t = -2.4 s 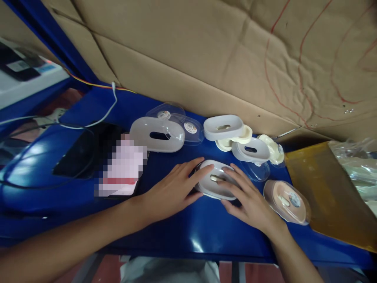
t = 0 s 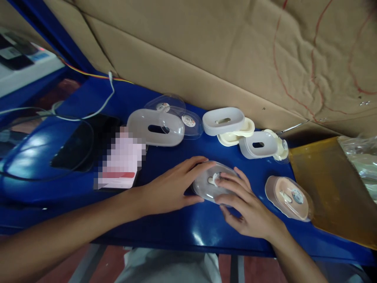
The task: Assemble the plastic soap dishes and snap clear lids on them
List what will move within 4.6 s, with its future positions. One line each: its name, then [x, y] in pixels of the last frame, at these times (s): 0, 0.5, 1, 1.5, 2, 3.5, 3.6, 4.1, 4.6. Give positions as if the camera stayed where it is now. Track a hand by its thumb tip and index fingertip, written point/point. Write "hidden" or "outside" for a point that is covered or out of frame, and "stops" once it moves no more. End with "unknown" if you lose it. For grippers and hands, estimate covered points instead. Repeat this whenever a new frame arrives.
gray slotted soap tray: [213, 182] [214, 183] [213, 188] [228, 176] [259, 168] [268, 173] stops
gray slotted soap tray: [258, 145] [258, 145] [258, 145] [258, 145] [258, 145] [209, 185] [207, 186] [217, 167] [209, 181]
gray slotted soap tray: [156, 128] [156, 128] [156, 128] [156, 128] [154, 125] [191, 135] [190, 136] [187, 139] [187, 139]
clear lid with sticker: [214, 180] [215, 182] [214, 186] [229, 175] [260, 166] [270, 171] stops
cream soap dish base: [212, 182] hidden hidden hidden hidden [265, 173] stops
cream soap dish base: [244, 127] [244, 127] [244, 127] [244, 127] [244, 127] [244, 127] [244, 127] [244, 127] [231, 142]
left hand: [199, 197]/[217, 164] [200, 197]/[216, 164] [199, 203]/[217, 168] [200, 186]/[215, 162] [179, 148]/[190, 129] [201, 159]/[207, 142] [199, 155]/[204, 137] [210, 200]/[215, 176] [195, 193]/[202, 185]
right hand: [225, 205]/[215, 203] [215, 204]/[206, 189] [214, 208]/[203, 194] [228, 194]/[221, 180] [252, 170]/[256, 163] [220, 191]/[215, 179] [219, 191]/[214, 179] [224, 182]/[221, 166] [232, 153]/[233, 142]

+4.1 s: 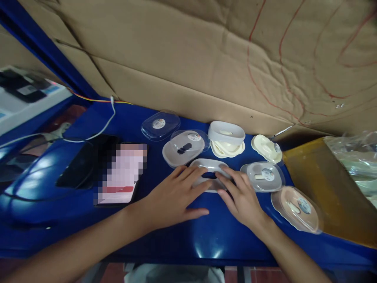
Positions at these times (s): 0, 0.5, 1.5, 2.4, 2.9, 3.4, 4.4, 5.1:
gray slotted soap tray: [209, 175] [204, 189] [203, 199] [200, 199] [197, 200] [200, 199] stops
clear lid with sticker: [190, 141] [190, 141] [190, 141] [190, 141] [190, 143] [199, 182] [204, 198] [203, 200]
cream soap dish base: [227, 145] [225, 151] [202, 201] [201, 198] [198, 200] [201, 198] [200, 201] [198, 202]
left hand: [207, 209]/[210, 184] [193, 203]/[198, 195] [202, 224]/[201, 190] [198, 221]/[212, 185] [186, 155]/[188, 139] [185, 192]/[193, 182] [189, 218]/[192, 199] [193, 226]/[194, 195]
right hand: [219, 189]/[216, 174] [227, 161]/[226, 150] [230, 232]/[230, 214] [224, 214]/[212, 193] [200, 222]/[194, 203] [213, 207]/[218, 182] [223, 219]/[213, 209] [214, 220]/[203, 202]

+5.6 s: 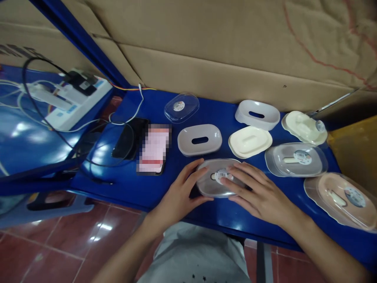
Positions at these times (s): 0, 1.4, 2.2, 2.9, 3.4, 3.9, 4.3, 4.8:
gray slotted soap tray: [219, 178] [218, 146] [205, 115] stops
gray slotted soap tray: [200, 140] [198, 199] [222, 154] [237, 156] [231, 155] [226, 160] [235, 164] [229, 159]
clear lid with sticker: [220, 176] [219, 144] [206, 112] stops
clear lid with sticker: [181, 108] [181, 108] [181, 108] [181, 108] [181, 108] [210, 135] [238, 161] [230, 156]
cream soap dish base: [216, 178] hidden [205, 116] stops
cream soap dish base: [250, 141] [250, 141] [247, 164] [237, 158] [232, 156] [226, 160] stops
left hand: [211, 197]/[209, 167] [190, 211]/[193, 191] [215, 172]/[217, 151] [231, 175]/[231, 158] [218, 157]/[226, 139] unknown
right hand: [232, 194]/[220, 179] [215, 164]/[219, 143] [262, 169]/[254, 146] [253, 173]/[244, 161] [249, 173]/[238, 162] [241, 181]/[232, 167] [247, 172]/[260, 145] [244, 174]/[242, 151]

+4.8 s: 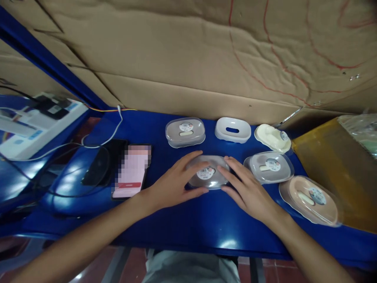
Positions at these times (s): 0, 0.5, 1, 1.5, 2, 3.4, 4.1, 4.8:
gray slotted soap tray: [209, 174] [208, 174] [210, 173] [209, 171] [187, 146] [181, 144] stops
clear lid with sticker: [208, 172] [206, 169] [208, 170] [207, 168] [186, 143] [180, 142] stops
clear lid with sticker: [276, 137] [276, 137] [276, 137] [276, 137] [276, 137] [266, 134] [225, 131] [225, 131]
cream soap dish base: [207, 174] [207, 174] [199, 164] [193, 155] [187, 146] [182, 145] stops
cream soap dish base: [273, 138] [273, 138] [273, 138] [273, 138] [273, 138] [273, 138] [261, 135] [246, 131]
left hand: [205, 190]/[210, 165] [203, 191]/[205, 158] [201, 192]/[205, 163] [199, 184]/[204, 162] [178, 157]/[183, 141] [201, 193]/[210, 185] [202, 197]/[215, 187] [199, 187]/[212, 176]
right hand: [225, 187]/[219, 165] [223, 185]/[218, 162] [225, 186]/[217, 165] [222, 185]/[216, 165] [256, 158]/[254, 140] [260, 136]/[267, 122] [261, 143]/[262, 138] [251, 142]/[250, 140]

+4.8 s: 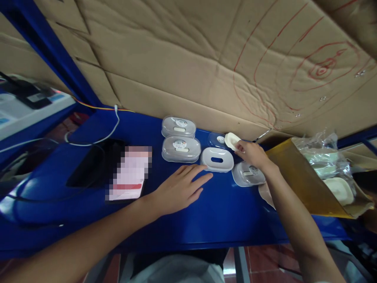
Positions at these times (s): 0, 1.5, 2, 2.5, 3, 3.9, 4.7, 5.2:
gray slotted soap tray: [217, 160] [207, 170] [203, 176] [202, 181] [197, 186] [202, 180] stops
clear lid with sticker: [219, 140] [219, 140] [219, 140] [218, 141] [215, 161] [203, 178] stops
cream soap dish base: [234, 142] [197, 181] [201, 175] [200, 179] [195, 185] [199, 178] stops
left hand: [200, 186]/[211, 176] [194, 189]/[197, 153] [194, 193]/[201, 165] [192, 198]/[201, 168] [184, 199]/[196, 165] [194, 192]/[202, 162] stops
right hand: [237, 152]/[237, 150] [215, 186]/[204, 173] [210, 192]/[198, 185] [225, 157]/[220, 142] [216, 171]/[216, 154] [206, 196]/[203, 172] [210, 194]/[201, 173] [208, 197]/[201, 172]

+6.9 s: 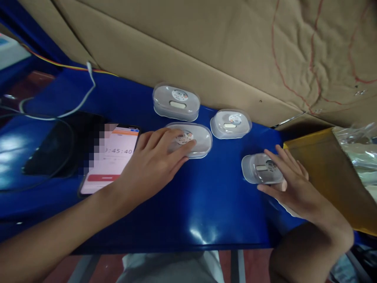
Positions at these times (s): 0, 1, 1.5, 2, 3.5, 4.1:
gray slotted soap tray: [262, 170] [221, 188] [216, 177] [228, 151] [218, 181] [215, 178]
clear lid with sticker: [264, 167] [257, 148] stops
cream soap dish base: [261, 169] [220, 188] [216, 193] [217, 194] [218, 185] [215, 179]
left hand: [182, 154]/[193, 143] [205, 207]/[203, 197] [203, 193]/[218, 181] [198, 206]/[200, 207] [200, 191]/[207, 189] [199, 189]/[205, 184]
right hand: [259, 181]/[265, 152] [225, 204]/[219, 180] [225, 200]/[215, 186] [229, 169]/[222, 158] [222, 204]/[218, 199] [218, 197]/[214, 195]

